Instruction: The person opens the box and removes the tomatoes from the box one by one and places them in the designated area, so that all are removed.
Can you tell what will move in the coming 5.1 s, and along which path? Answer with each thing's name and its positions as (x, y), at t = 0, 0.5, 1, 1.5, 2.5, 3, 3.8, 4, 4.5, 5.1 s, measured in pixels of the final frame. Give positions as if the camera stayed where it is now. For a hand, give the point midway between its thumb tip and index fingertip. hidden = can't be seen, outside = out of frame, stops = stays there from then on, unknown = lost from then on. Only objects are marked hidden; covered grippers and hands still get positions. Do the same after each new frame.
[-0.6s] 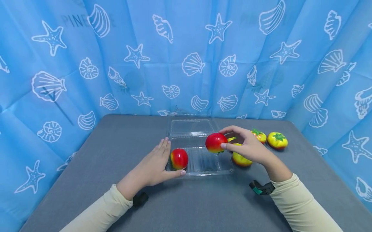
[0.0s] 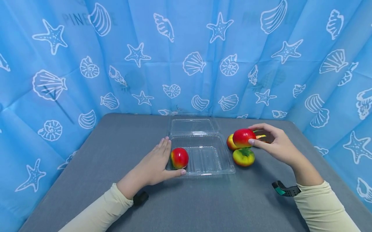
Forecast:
red and yellow tomato: (244, 138) (264, 139) (264, 145) (263, 150) (272, 161) stops
right hand: (253, 136) (272, 135) (272, 141) (269, 144) (269, 148) (269, 145) (242, 144) (224, 147) (194, 156) (189, 157)

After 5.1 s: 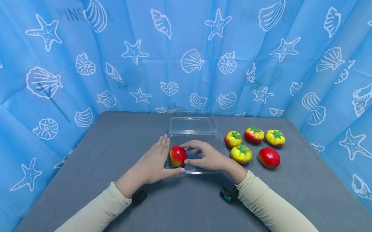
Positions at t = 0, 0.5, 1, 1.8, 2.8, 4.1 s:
red and yellow tomato: (177, 156) (177, 158) (180, 159) (181, 158) (189, 150) (233, 141)
right hand: (187, 155) (187, 155) (187, 158) (188, 157) (197, 148) (243, 139)

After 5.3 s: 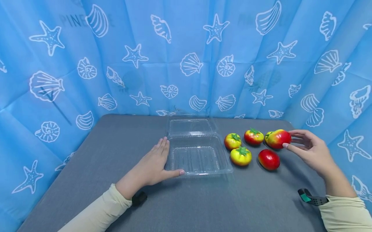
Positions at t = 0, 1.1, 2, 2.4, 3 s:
red and yellow tomato: (280, 139) (286, 149) (285, 153) stops
right hand: (291, 139) (296, 149) (295, 153) (295, 152) (294, 148)

